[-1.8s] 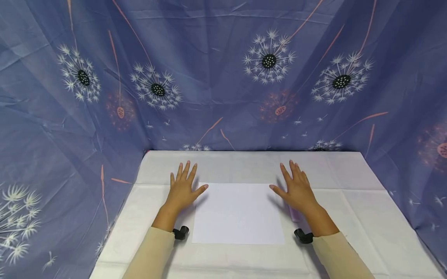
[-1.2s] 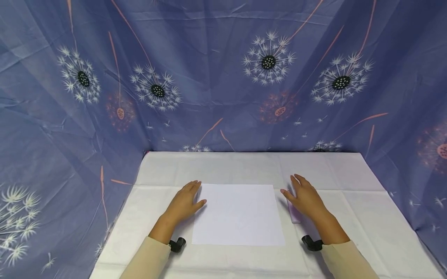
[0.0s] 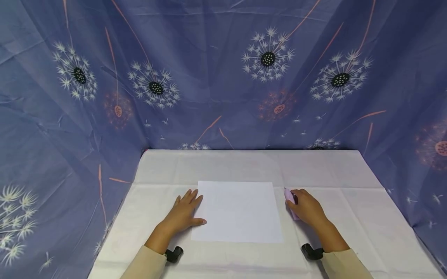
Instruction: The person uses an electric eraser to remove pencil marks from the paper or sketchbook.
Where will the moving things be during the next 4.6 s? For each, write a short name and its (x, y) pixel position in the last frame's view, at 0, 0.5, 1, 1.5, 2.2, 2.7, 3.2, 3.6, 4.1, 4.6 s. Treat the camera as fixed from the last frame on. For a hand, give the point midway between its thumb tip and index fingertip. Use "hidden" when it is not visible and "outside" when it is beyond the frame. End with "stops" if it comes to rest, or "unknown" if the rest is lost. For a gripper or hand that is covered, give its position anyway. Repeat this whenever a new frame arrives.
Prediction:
white sheet of paper: (236, 211) (237, 206) (239, 201) (242, 197) stops
lilac electric eraser: (291, 204) (292, 200) (284, 201) (282, 203) (280, 204) (280, 203) (279, 203) stops
left hand: (207, 210) (209, 206) (212, 200) (215, 197) unknown
right hand: (294, 199) (293, 197) (285, 200) (282, 202) (281, 199) (280, 199) (279, 200) stops

